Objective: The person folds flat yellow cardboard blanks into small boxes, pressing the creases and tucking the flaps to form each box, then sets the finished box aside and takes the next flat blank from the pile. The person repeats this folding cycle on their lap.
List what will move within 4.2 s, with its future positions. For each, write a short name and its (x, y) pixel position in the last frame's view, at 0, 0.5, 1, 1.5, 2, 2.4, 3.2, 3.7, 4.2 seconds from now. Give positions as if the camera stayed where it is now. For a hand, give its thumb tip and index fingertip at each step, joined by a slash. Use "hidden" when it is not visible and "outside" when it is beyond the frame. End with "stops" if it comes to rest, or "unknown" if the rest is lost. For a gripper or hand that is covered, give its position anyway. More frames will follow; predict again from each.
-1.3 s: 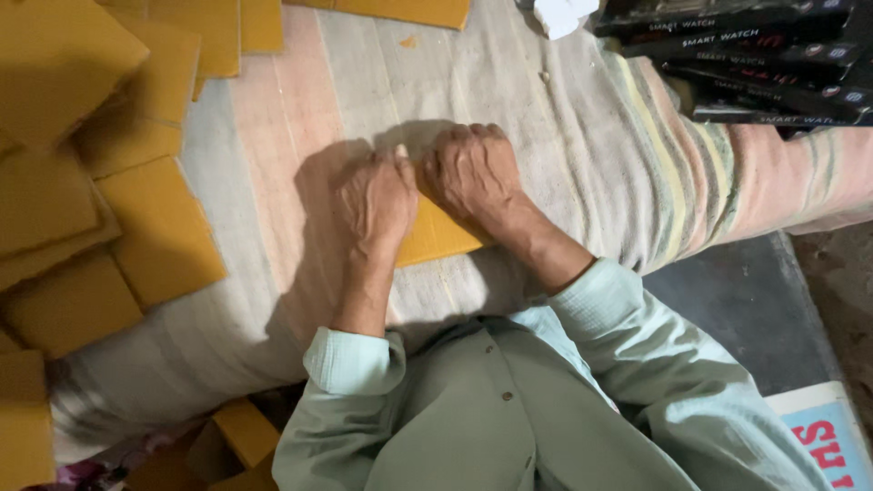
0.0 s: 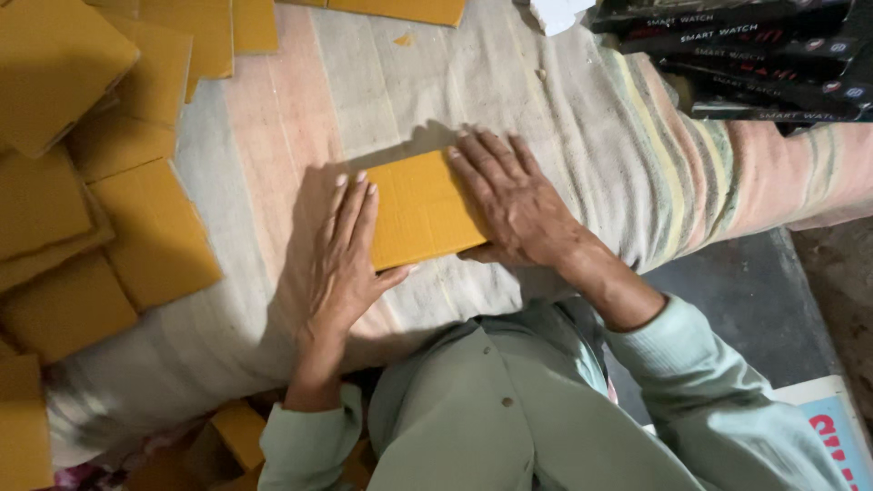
left hand: (413, 268)/(369, 180) (431, 266)/(381, 179) (394, 182)/(373, 150) (397, 173)/(367, 140) (401, 172)/(368, 140) (409, 171)/(371, 134) (375, 176)/(347, 157) (395, 165)/(393, 160) (408, 170)/(393, 169)
right hand: (465, 260)/(452, 147) (454, 261)/(450, 152) (443, 173)/(462, 117) (429, 167)/(444, 117) (431, 169)/(442, 116) (417, 170)/(431, 119) (449, 158)/(468, 114) (413, 170)/(422, 160) (415, 168)/(432, 158)

